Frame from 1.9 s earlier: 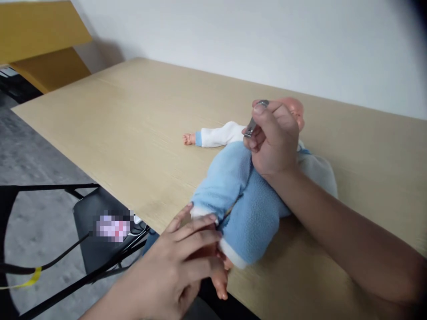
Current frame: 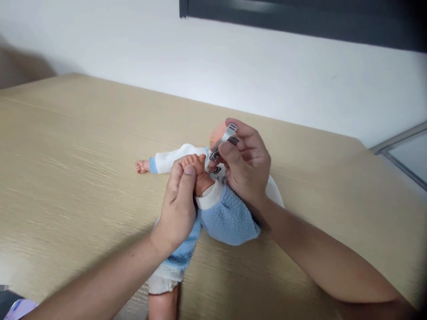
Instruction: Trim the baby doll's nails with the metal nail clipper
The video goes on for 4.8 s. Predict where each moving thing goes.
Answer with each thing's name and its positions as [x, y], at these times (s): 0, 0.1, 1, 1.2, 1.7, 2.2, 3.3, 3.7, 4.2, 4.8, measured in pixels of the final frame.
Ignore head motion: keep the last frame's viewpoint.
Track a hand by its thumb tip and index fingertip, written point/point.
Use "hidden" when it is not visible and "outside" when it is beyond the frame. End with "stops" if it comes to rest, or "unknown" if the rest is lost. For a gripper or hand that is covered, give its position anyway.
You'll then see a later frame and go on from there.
baby doll in blue and white outfit: [213, 197] [214, 198] [211, 202] [210, 203] stops
left hand: [193, 159]/[207, 166] [191, 158]/[206, 168] [194, 160]/[205, 176] [194, 159]/[205, 175] [194, 160]/[206, 173] [195, 159]/[207, 174] [201, 161]/[205, 178] [202, 161]/[203, 180] [204, 161]/[207, 177] [210, 169]/[217, 169]
right hand: [219, 138]/[227, 121] [218, 142]/[226, 122] [219, 144]/[225, 127] [220, 144]/[227, 127] [221, 148]/[226, 128] [221, 150]/[228, 129] [224, 151]/[229, 130] [225, 153]/[232, 131] [223, 154]/[232, 131] [227, 146]/[226, 123]

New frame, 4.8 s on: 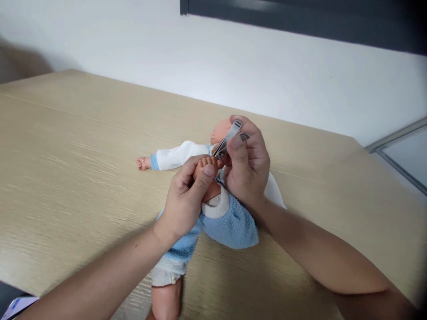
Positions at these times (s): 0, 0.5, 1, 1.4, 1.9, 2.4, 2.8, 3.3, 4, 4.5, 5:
left hand: [214, 163]/[220, 164] [213, 164]/[222, 165] [215, 165]/[222, 166] [216, 165]/[223, 167] [217, 167]/[223, 165] [222, 168]/[228, 166] [224, 169]/[230, 167] [224, 170]/[228, 167] [226, 171]/[229, 167] [227, 171]/[230, 167] [228, 174]/[231, 169]
right hand: [231, 141]/[229, 119] [231, 139]/[228, 118] [232, 136]/[225, 120] [232, 133]/[224, 120] [229, 129]/[219, 118] [229, 127]/[212, 121] [229, 126]/[210, 121] [230, 125]/[212, 120] [221, 127]/[216, 119] [222, 126]/[217, 121] [219, 128]/[214, 122]

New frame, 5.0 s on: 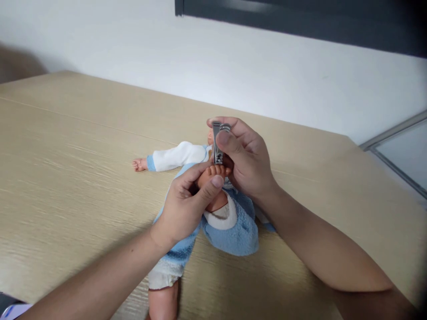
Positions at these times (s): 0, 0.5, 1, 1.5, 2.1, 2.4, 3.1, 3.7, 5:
left hand: [224, 173]/[227, 169] [226, 175]/[228, 168] [227, 176]/[229, 167] [228, 176]/[229, 172] [228, 176]/[230, 173] [229, 176]/[231, 170] [231, 178]/[232, 171] [231, 178]/[233, 168] [230, 179]/[229, 180]
right hand: [214, 128]/[209, 122] [214, 128]/[208, 124] [219, 125]/[208, 119] [212, 130]/[206, 121] [215, 127]/[205, 122] [219, 125]/[206, 122] [211, 128]/[202, 123] [209, 130]/[203, 121] [206, 130]/[200, 125]

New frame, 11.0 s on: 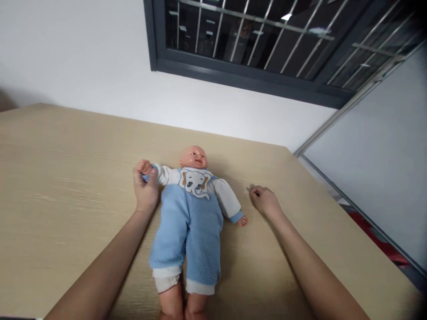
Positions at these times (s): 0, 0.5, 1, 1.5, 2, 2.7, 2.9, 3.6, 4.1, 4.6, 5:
baby doll in blue and white outfit: [191, 215] [190, 210] [188, 204] [185, 206] stops
metal nail clipper: [249, 189] [178, 153] [172, 164] [175, 165] [167, 167] stops
left hand: [154, 168]/[148, 166] [160, 172]/[165, 173] [163, 173]/[167, 172] [164, 170]/[167, 176] [172, 173]/[166, 177] [160, 169]/[167, 172] [160, 169]/[168, 170] [161, 170]/[168, 176] stops
right hand: [247, 189]/[252, 195] [179, 149]/[181, 157] [168, 165]/[177, 148] [171, 159]/[177, 149] [166, 169]/[170, 153] [168, 164]/[173, 153] [168, 167]/[173, 154] [167, 166]/[173, 157] stops

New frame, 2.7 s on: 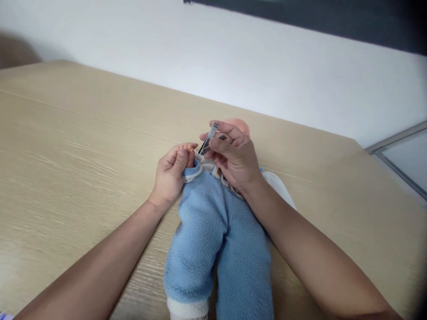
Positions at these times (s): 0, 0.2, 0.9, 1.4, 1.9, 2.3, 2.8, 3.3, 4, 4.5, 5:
left hand: [190, 145]/[197, 152] [189, 145]/[199, 150] [191, 146]/[198, 158] [191, 146]/[197, 158] [192, 147]/[198, 159] [194, 146]/[199, 159] [195, 146]/[199, 158] [196, 146]/[202, 158] [202, 148]/[197, 168] stops
right hand: [207, 138]/[211, 122] [207, 141]/[212, 124] [204, 140]/[211, 129] [205, 137]/[214, 131] [204, 139]/[213, 130] [205, 140]/[214, 130] [204, 140]/[214, 130] [208, 138]/[212, 125] [206, 140]/[207, 124] [206, 137]/[207, 127] [205, 139]/[209, 130]

